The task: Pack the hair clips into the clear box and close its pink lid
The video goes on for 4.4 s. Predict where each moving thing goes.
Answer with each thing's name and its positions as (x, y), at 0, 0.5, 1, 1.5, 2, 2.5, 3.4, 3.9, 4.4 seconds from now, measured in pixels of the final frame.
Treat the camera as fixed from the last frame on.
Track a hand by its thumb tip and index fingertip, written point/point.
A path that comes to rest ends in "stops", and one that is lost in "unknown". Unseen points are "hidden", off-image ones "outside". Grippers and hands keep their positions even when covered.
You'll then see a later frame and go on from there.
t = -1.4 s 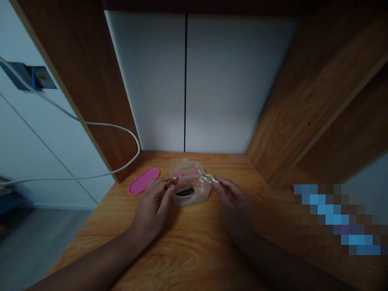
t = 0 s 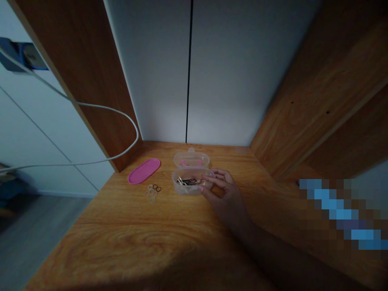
small pale hair elastic: hidden hidden hidden hidden hidden hidden (197, 205) (195, 205) (191, 197)
right hand: (201, 186)/(201, 178) (202, 185)/(202, 178) (205, 183)/(204, 176) (214, 178)/(209, 175) (214, 180)/(209, 177) (213, 181)/(208, 178) (198, 204)/(195, 198) (195, 207)/(193, 202) (196, 202)/(196, 200)

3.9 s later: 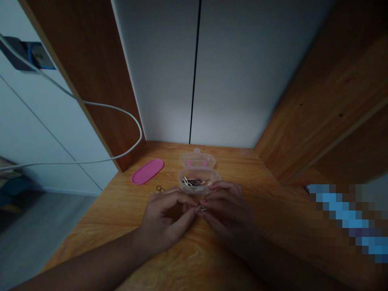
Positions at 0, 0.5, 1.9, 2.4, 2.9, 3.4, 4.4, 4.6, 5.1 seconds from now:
clear plastic box: (198, 178) (198, 178) (198, 178) (198, 178) (193, 186) (194, 179) stops
pink oval lid: (148, 171) (148, 171) (148, 171) (151, 167) (196, 177) (194, 180) (196, 175) stops
small pale hair elastic: (201, 209) (196, 200) hidden (185, 217) stops
small pale hair elastic: (202, 209) (201, 203) hidden (192, 211) stops
left hand: (196, 208)/(197, 211) (192, 201)/(197, 201) (177, 205)/(173, 209) (154, 173)/(146, 169) (186, 189)/(191, 179) (187, 190)/(195, 184) (180, 189)/(198, 170) (183, 188)/(192, 167) (180, 183)/(181, 162)
right hand: (200, 210)/(199, 206) (201, 206)/(202, 204) (197, 218)/(189, 217) (212, 185)/(211, 173) (208, 188)/(211, 169) (207, 189)/(203, 177) (207, 187)/(201, 173) stops

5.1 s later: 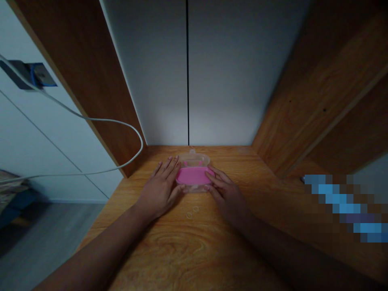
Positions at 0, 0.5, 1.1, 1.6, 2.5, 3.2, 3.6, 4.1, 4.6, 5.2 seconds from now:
small pale hair elastic: (196, 209) (196, 209) (196, 209) (196, 209) (196, 209) (196, 209) (196, 209) hidden hidden (202, 214)
left hand: (182, 185)/(182, 164) (185, 184)/(185, 164) (168, 173)/(171, 160) (157, 171)/(159, 179) (162, 173)/(160, 180) (162, 175)/(162, 181) (159, 173)/(159, 182) (185, 227)/(191, 215) (187, 216)/(188, 215) (190, 215)/(195, 217)
right hand: (209, 185)/(203, 172) (209, 185)/(205, 171) (210, 186)/(205, 172) (209, 185)/(205, 174) (207, 186)/(203, 172) (207, 186)/(204, 171) (210, 186)/(208, 172) (205, 210)/(197, 210) (204, 212)/(200, 213) (207, 209)/(200, 209)

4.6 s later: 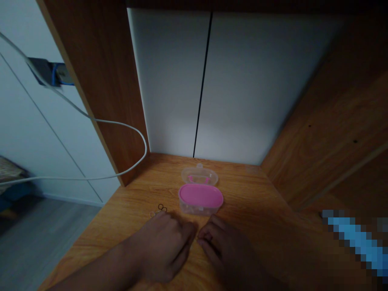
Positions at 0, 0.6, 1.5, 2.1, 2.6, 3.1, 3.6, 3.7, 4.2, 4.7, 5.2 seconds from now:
clear plastic box: (200, 198) (200, 198) (200, 198) (200, 198) (200, 198) (200, 198) (200, 198) (200, 198) (200, 198) (205, 206) (207, 208)
pink oval lid: (201, 196) (201, 196) (201, 196) (201, 196) (201, 196) (201, 196) (201, 196) (201, 196) (201, 196) (207, 208) (209, 210)
small pale hair elastic: hidden hidden hidden (199, 233) (200, 227) (202, 232) (202, 230) (201, 228) (222, 203) (222, 202) (218, 199)
small pale hair elastic: hidden (203, 244) (211, 222) (210, 230) (206, 230) (203, 233) (203, 230) (203, 228) (223, 203) (222, 203) (219, 199)
left hand: (185, 247)/(187, 245) (189, 246)/(196, 251) (194, 227)/(207, 219) (204, 240)/(201, 235) (203, 234)/(208, 226) (205, 242)/(215, 218) (201, 236)/(214, 215) (200, 233)/(212, 214) (190, 212)/(196, 197) (198, 223)/(200, 204) (197, 226)/(200, 202)
right hand: (206, 242)/(201, 243) (209, 238)/(201, 237) (212, 226)/(207, 220) (209, 232)/(209, 230) (209, 230)/(205, 228) (206, 233)/(203, 236) (207, 232)/(201, 233) (208, 232)/(201, 231) (226, 206)/(224, 207) (226, 203)/(223, 204) (231, 202)/(225, 200)

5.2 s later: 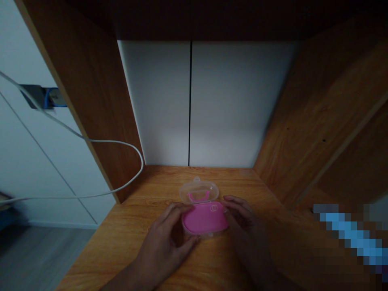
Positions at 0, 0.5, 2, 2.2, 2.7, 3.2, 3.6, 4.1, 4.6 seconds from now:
small black hair elastics: (160, 222) (160, 222) (160, 222) (160, 222) (160, 222) (162, 226) (174, 232) (193, 244) (199, 249)
left hand: (195, 236)/(196, 211) (193, 234)/(194, 210) (156, 218)/(164, 223) (160, 217)/(164, 220) (158, 214)/(156, 220) (162, 218)/(160, 225) (163, 217)/(162, 223) (187, 241)/(186, 244) (195, 252)/(193, 253)
right hand: (225, 208)/(220, 206) (220, 221)/(212, 210) (210, 229)/(214, 201) (211, 229)/(215, 202) (208, 229)/(215, 203) (208, 230)/(215, 202) (207, 229)/(215, 202) (203, 247)/(204, 234) (202, 252)/(199, 248)

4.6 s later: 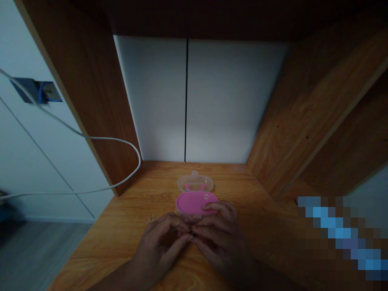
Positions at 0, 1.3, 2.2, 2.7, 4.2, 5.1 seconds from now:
small black hair elastics: (192, 233) (210, 204) stops
small light green hair elastics: (154, 224) (154, 224) (153, 228) (152, 231) (193, 236) (193, 238)
left hand: (188, 235)/(186, 236) (149, 206)/(153, 208) (153, 227)/(151, 226) (155, 229)/(150, 229) (191, 236)/(188, 237) (189, 240)/(197, 238)
right hand: (194, 236)/(191, 232) (225, 197)/(219, 200) (220, 202)/(216, 205) (220, 203)/(216, 206) (192, 240)/(186, 232) (192, 243)/(192, 238)

